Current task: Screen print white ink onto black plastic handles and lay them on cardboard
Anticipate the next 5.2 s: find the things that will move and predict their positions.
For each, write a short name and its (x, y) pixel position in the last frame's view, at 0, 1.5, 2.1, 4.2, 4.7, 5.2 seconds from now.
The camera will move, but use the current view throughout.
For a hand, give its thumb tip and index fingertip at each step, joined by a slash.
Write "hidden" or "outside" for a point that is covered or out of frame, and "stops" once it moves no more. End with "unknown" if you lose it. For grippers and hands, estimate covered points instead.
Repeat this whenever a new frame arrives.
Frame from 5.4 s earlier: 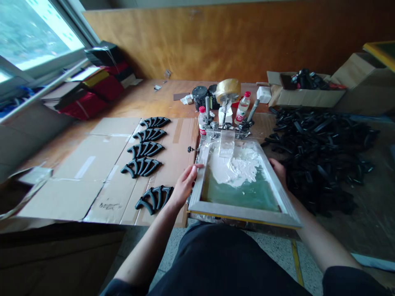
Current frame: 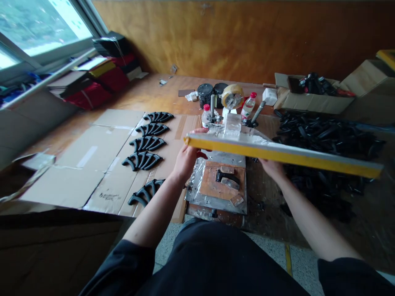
screen printing frame: (253, 148) (261, 137) stops
black plastic handle: (227, 177) (123, 188) hidden hidden hidden hidden
black plastic handle: hidden hidden hidden (353, 209) (318, 191) (274, 168)
bunch of black plastic handles: (146, 192) (135, 184) (129, 181) hidden hidden (130, 181)
left hand: (197, 133)/(207, 134) (130, 186)/(127, 195) (149, 193)/(144, 186) unknown
right hand: (257, 153)/(256, 155) (144, 205)/(145, 195) (161, 200)/(162, 202) (351, 210)/(349, 214) unknown

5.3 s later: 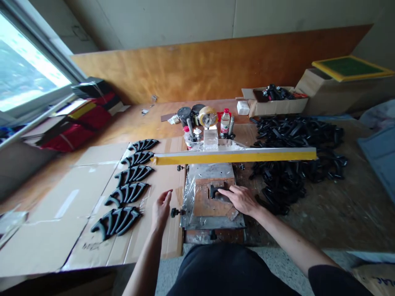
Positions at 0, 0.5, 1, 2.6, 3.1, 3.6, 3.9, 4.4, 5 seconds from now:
screen printing frame: (225, 153) (225, 153) (218, 192) (221, 161) (224, 155) (224, 155) (224, 155) (221, 192) (219, 191)
ink squeegee: (211, 139) (211, 139) (211, 139) (211, 139) (211, 139) (211, 139) (211, 139) (211, 139) (215, 200)
black plastic handle: (217, 192) (208, 194) hidden (212, 192) (194, 200) (149, 219) (146, 220) (131, 227) (131, 227)
black plastic handle: hidden hidden hidden hidden hidden (244, 185) (213, 192) hidden hidden
left hand: (171, 192)/(173, 191) (166, 165)/(174, 163) (182, 189)/(189, 186) (168, 159)/(182, 156) (195, 199)/(201, 205) (153, 222)/(150, 229) (162, 176)/(168, 176) (185, 192)/(189, 185) (194, 199)/(193, 193)
right hand: (231, 194)/(221, 189) (207, 206)/(204, 187) unknown

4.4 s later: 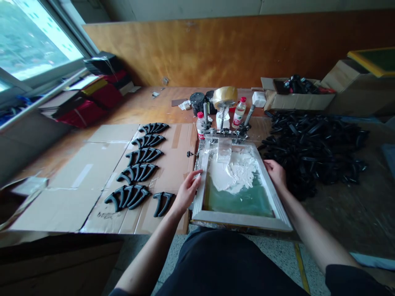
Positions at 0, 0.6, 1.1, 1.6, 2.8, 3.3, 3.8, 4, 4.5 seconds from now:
screen printing frame: (235, 181) (230, 180) (232, 181) (252, 146) (258, 141) (257, 140) (234, 181) (231, 180) (230, 180)
ink squeegee: (224, 150) (230, 188) (225, 174) (227, 126) (227, 126) (227, 126) (227, 126) (227, 126) (232, 187)
black plastic handle: hidden hidden hidden (228, 182) (159, 201) (159, 203) stops
black plastic handle: hidden hidden hidden hidden (275, 171) (223, 180) hidden hidden hidden
left hand: (199, 176)/(202, 170) (204, 185)/(202, 179) (204, 184)/(202, 178) (194, 142)/(202, 141) (161, 201)/(158, 208) (182, 146)/(189, 148) (201, 177)/(204, 172) (204, 186)/(200, 176) (204, 186)/(201, 177)
right hand: (260, 160)/(257, 156) (231, 187)/(228, 188) (224, 179)/(220, 174) (242, 167)/(246, 169) (269, 176)/(270, 173) (226, 184)/(220, 178) (260, 167)/(255, 169) (242, 155)/(243, 144) (234, 186)/(232, 189)

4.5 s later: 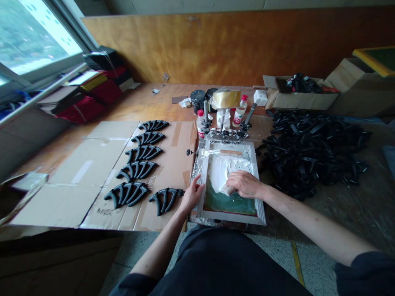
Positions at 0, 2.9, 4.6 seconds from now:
screen printing frame: (230, 179) (237, 177) (251, 146)
ink squeegee: (231, 187) (225, 125) (225, 125)
left hand: (203, 184)/(200, 176) (195, 170)/(201, 168) (190, 139)/(201, 138)

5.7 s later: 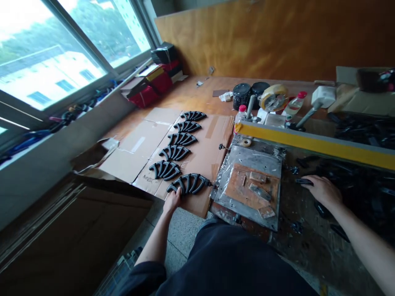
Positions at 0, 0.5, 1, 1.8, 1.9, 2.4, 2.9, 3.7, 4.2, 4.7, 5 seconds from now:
screen printing frame: (296, 138) (296, 138) (296, 138) (296, 138) (296, 138) (296, 138) (296, 138) (296, 138) (278, 168) (260, 187) (260, 186)
ink squeegee: (275, 121) (275, 121) (275, 121) (275, 121) (275, 121) (275, 121) (275, 121) (275, 121) (275, 121) (261, 162) (262, 191)
black plastic handle: (305, 182) (256, 181) (252, 182) (259, 186) (259, 186) (259, 186) (259, 186) (260, 183) (272, 193) hidden hidden
bunch of black plastic handles: hidden (190, 183) (190, 183) (183, 162) (186, 156) (212, 120) stops
left hand: (181, 187)/(179, 195) (200, 191)/(191, 184) (198, 191)/(192, 184) (188, 169)/(182, 162) (190, 163)/(185, 156) (217, 127)/(214, 122) (217, 133)/(216, 124) (202, 186)/(203, 179) (232, 142)/(243, 148) (233, 183)/(230, 174) (231, 183)/(229, 176)
right hand: (305, 182)/(302, 180) (260, 182)/(253, 178) (254, 184)/(247, 181) (198, 175)/(193, 176) (197, 174)/(196, 174) (198, 180)/(203, 173) (196, 180)/(203, 171) (259, 203)/(252, 199) (317, 166)/(312, 165) (258, 166)/(259, 160) (261, 188)/(259, 192)

